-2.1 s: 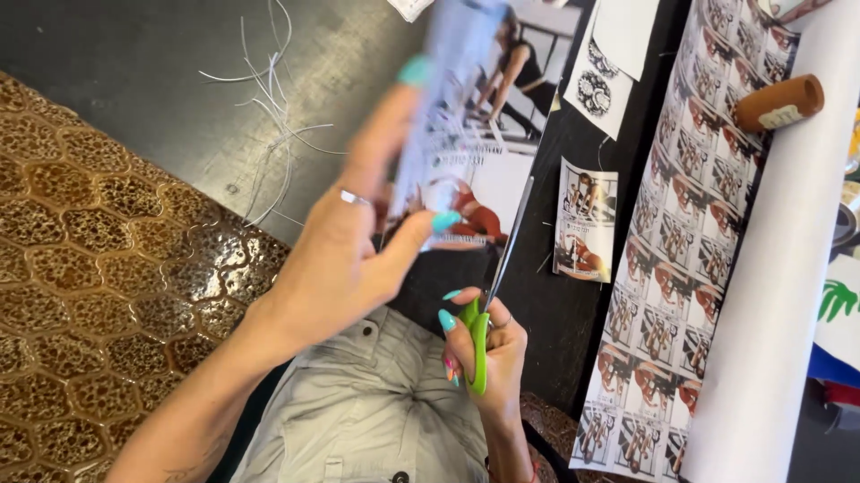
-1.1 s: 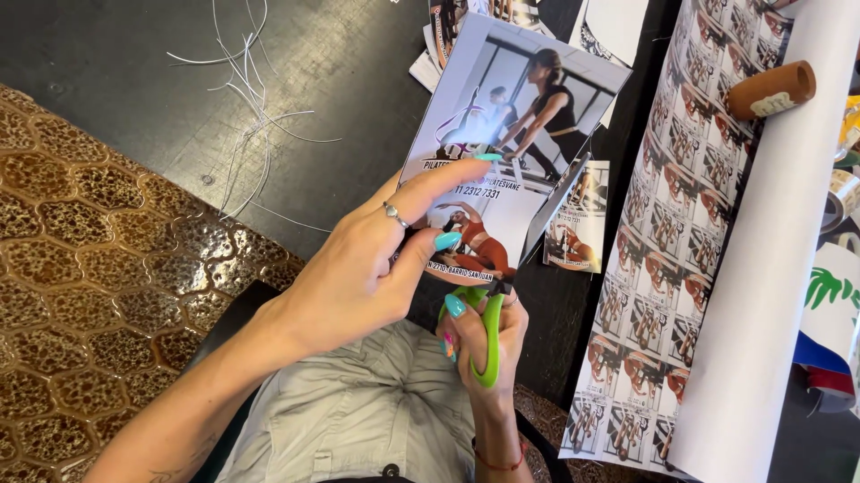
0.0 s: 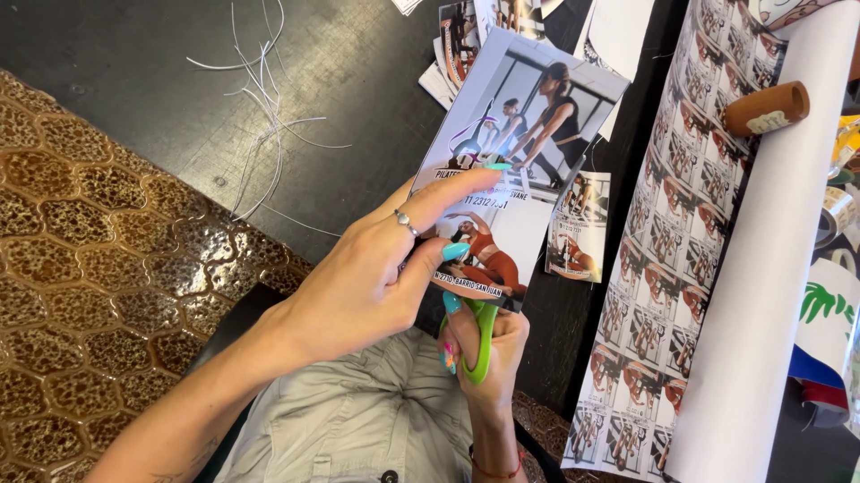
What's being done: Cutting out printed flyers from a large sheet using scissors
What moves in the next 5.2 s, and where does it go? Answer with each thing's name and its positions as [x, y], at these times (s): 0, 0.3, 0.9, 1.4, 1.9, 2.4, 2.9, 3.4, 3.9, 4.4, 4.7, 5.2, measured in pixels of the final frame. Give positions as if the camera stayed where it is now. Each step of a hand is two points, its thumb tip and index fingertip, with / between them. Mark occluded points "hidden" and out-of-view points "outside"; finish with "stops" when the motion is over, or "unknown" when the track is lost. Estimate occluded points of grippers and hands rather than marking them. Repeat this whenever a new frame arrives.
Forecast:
green-handled scissors: [489, 311] [511, 336] [513, 339] [510, 340] [501, 338] [607, 240] [589, 254] [568, 246] [618, 245] [519, 312] [480, 317] [473, 309]
glossy pilates flyer: [513, 172] [531, 199] [536, 207] [533, 217] [527, 218] [505, 224] [502, 217] [531, 318] [539, 221] [477, 138] [487, 145] [506, 154]
left hand: [432, 243]/[495, 172] [445, 258]/[511, 195] [448, 265]/[518, 203] [442, 267]/[516, 206] [451, 267]/[516, 211] [452, 272]/[490, 213] [453, 264]/[477, 181] [454, 302]/[439, 309] [504, 274]/[496, 272] [483, 245]/[474, 233] [485, 242]/[476, 239] [476, 245]/[461, 220]
right hand: [450, 306]/[443, 329] [470, 303]/[490, 277] [498, 297]/[491, 283] [484, 296]/[487, 281] [468, 298]/[484, 281] [601, 264]/[561, 216] [514, 276]/[555, 233] [549, 270]/[582, 235] [555, 255]/[597, 232] [471, 352]/[484, 291] [441, 353]/[446, 300] [431, 338]/[440, 297]

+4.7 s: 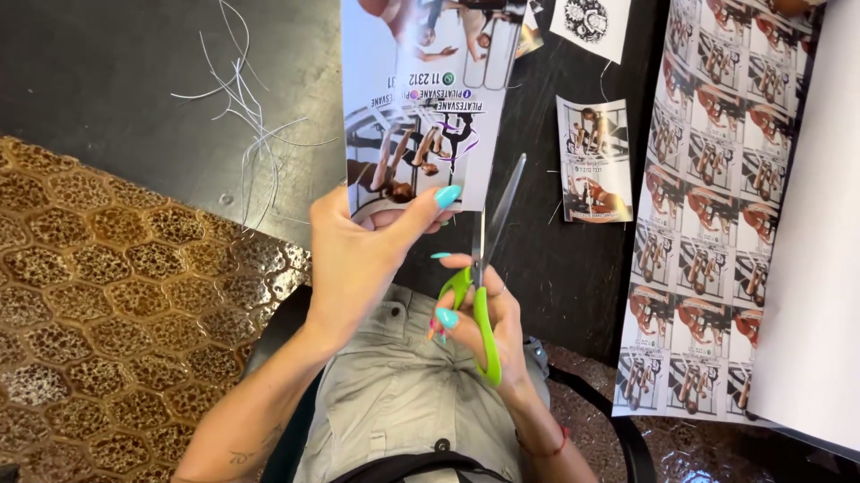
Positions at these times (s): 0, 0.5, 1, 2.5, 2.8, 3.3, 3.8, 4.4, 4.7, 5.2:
green-handled scissors: [478, 272] [470, 266] [472, 262] [472, 263] [470, 262] [468, 263] [466, 271] [445, 279] [441, 291] [491, 297]
glossy pilates flyer: [425, 94] [452, 98] [453, 92] [447, 84] [446, 85] [444, 84] [384, 104] [430, 128] [441, 142] [349, 69]
left hand: [447, 194]/[441, 193] [442, 199]/[427, 179] [439, 199]/[424, 183] [434, 194]/[424, 173] [429, 194]/[419, 175] [430, 195]/[423, 164] [386, 170]/[389, 152] [444, 209]/[460, 225] [451, 213]/[463, 232] [331, 147]/[328, 155]
right hand: [441, 314]/[444, 263] [431, 301]/[438, 260] [435, 296]/[437, 264] [434, 284]/[439, 270] [432, 286]/[438, 270] [431, 285]/[436, 271] [427, 290]/[462, 272] [434, 301]/[426, 268] [414, 317]/[396, 324] [481, 367]/[465, 368]

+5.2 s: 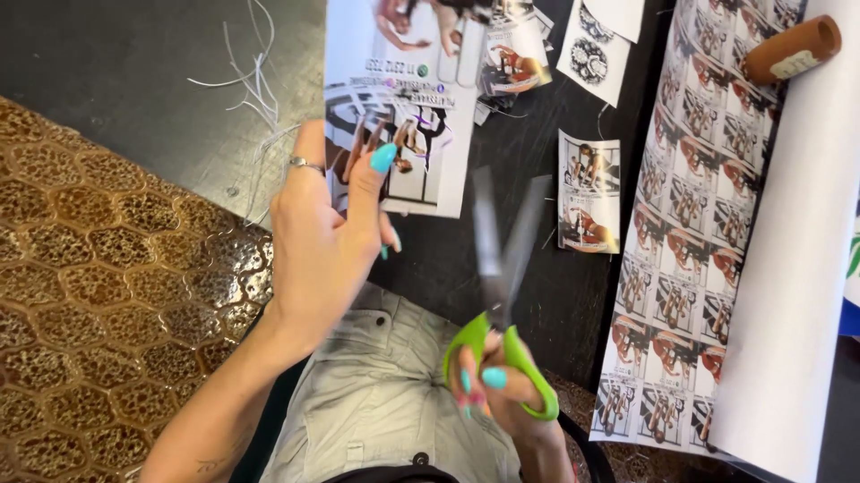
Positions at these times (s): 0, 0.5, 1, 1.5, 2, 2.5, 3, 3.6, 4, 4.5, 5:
green-handled scissors: [499, 311] [501, 288] [509, 284] [502, 294] [495, 299] [490, 301] [486, 302] [502, 327] [504, 330] [501, 329] [496, 325]
glossy pilates flyer: [403, 81] [474, 132] [507, 154] [509, 155] [508, 152] [504, 150] [504, 152] [525, 183] [531, 191] [534, 191] [529, 186]
left hand: [375, 152]/[368, 159] [430, 196]/[426, 212] [446, 227]/[454, 227] [446, 228]/[451, 238] [442, 228]/[449, 234] [440, 229]/[446, 236] [440, 229]/[446, 237] [459, 247]/[458, 265] [460, 254]/[464, 266] [457, 254]/[465, 263] [458, 247]/[463, 262]
right hand: [487, 379]/[467, 379] [480, 351]/[470, 361] [466, 313]/[463, 324] [456, 303]/[458, 314] [451, 294]/[454, 325] [447, 294]/[443, 317] [446, 291]/[448, 326] [467, 290]/[466, 319] [482, 281]/[472, 296] [479, 282]/[472, 310] [477, 293]/[467, 308]

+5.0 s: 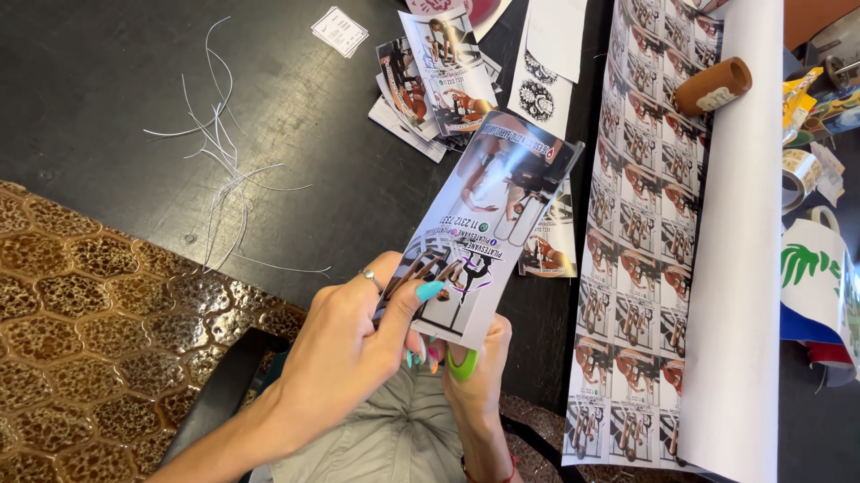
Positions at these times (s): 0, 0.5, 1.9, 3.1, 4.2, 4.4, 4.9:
green-handled scissors: [465, 357] [467, 285] [520, 369] [589, 209] [466, 337] stops
glossy pilates flyer: [484, 225] [202, 88] [451, 100] stops
glossy pilates flyer: [550, 244] [550, 244] [550, 244] [487, 185] [453, 196] [460, 192] [466, 191]
left hand: [421, 286]/[428, 299] [232, 153]/[222, 157] [401, 218]/[413, 176] [463, 209]/[456, 208] [452, 263]/[461, 262] [449, 262]/[455, 256] [451, 258]/[454, 260]
right hand: [446, 326]/[436, 342] [502, 299]/[441, 315] [546, 423]/[507, 440] [517, 219]/[539, 220] [427, 372]/[426, 397] [425, 365]/[428, 401] [424, 361]/[426, 402]

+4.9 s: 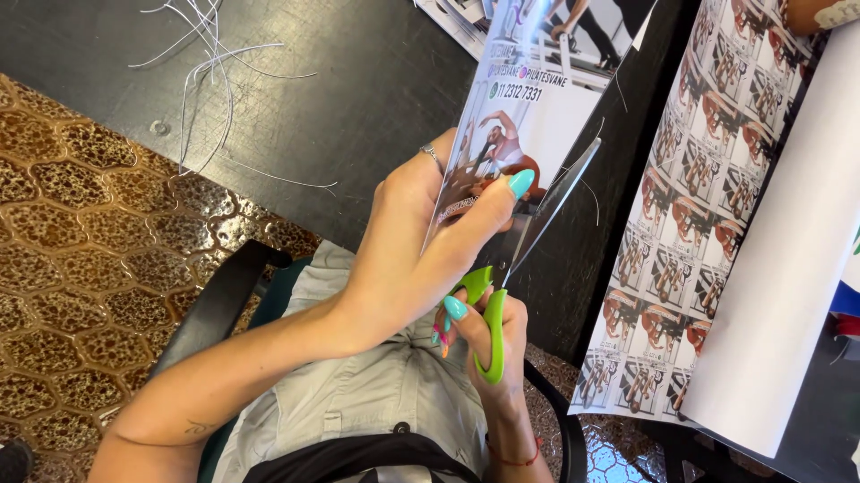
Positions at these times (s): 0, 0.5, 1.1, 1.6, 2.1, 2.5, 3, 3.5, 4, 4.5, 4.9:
green-handled scissors: [500, 275] [497, 278] [496, 276] [494, 279] [521, 274] [517, 271] [518, 267] [514, 264] [536, 258] stops
glossy pilates flyer: [537, 91] [550, 88] [557, 88] [570, 95] [601, 121] [592, 114] [585, 122] [581, 126] [591, 145] stops
left hand: [513, 185]/[513, 187] [507, 187]/[506, 193] [514, 187]/[475, 214] [521, 196]/[470, 220] [531, 223]/[489, 242] [531, 218]/[485, 236] [532, 218]/[490, 237] [528, 219]/[488, 232] [534, 238]/[498, 251] stops
right hand: [448, 303]/[445, 346] [445, 297]/[449, 349] [443, 294]/[451, 351] [441, 295]/[447, 350] [463, 299]/[467, 334] [463, 285]/[466, 332] [467, 280]/[472, 329] [468, 279]/[473, 331] [482, 274]/[484, 311] [484, 260]/[482, 303] [487, 259]/[481, 302]

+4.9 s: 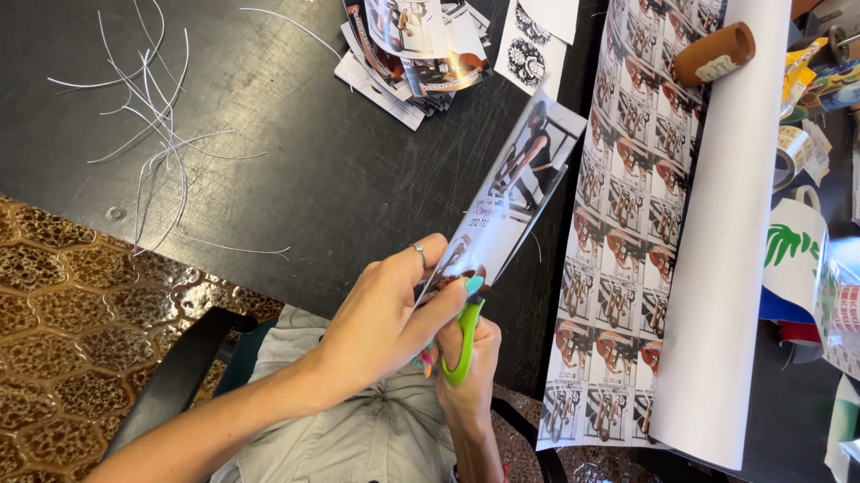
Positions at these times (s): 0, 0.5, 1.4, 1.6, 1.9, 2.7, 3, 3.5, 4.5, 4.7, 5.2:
green-handled scissors: [477, 302] [488, 315] [483, 322] [485, 323] [488, 324] [523, 234] [587, 243] [502, 284] [463, 315] stops
glossy pilates flyer: [504, 208] [516, 236] [522, 232] [523, 234] [520, 228] [394, 224] [491, 163] [403, 125] [444, 150] stops
left hand: [462, 285]/[432, 301] [475, 300]/[451, 313] [477, 302]/[460, 314] [476, 305]/[459, 317] [480, 305]/[485, 305] [306, 185]/[311, 98] [482, 307]/[453, 224] [442, 211]/[440, 204] [437, 246]/[441, 249] [436, 245]/[435, 254] [439, 248]/[448, 239]
right hand: [436, 308]/[434, 350] [453, 319]/[462, 329] [453, 314]/[455, 337] [452, 319]/[458, 336] [454, 319]/[457, 334] [454, 249]/[468, 248] [501, 226]/[509, 217] [455, 319]/[443, 319] [414, 352]/[417, 383] stops

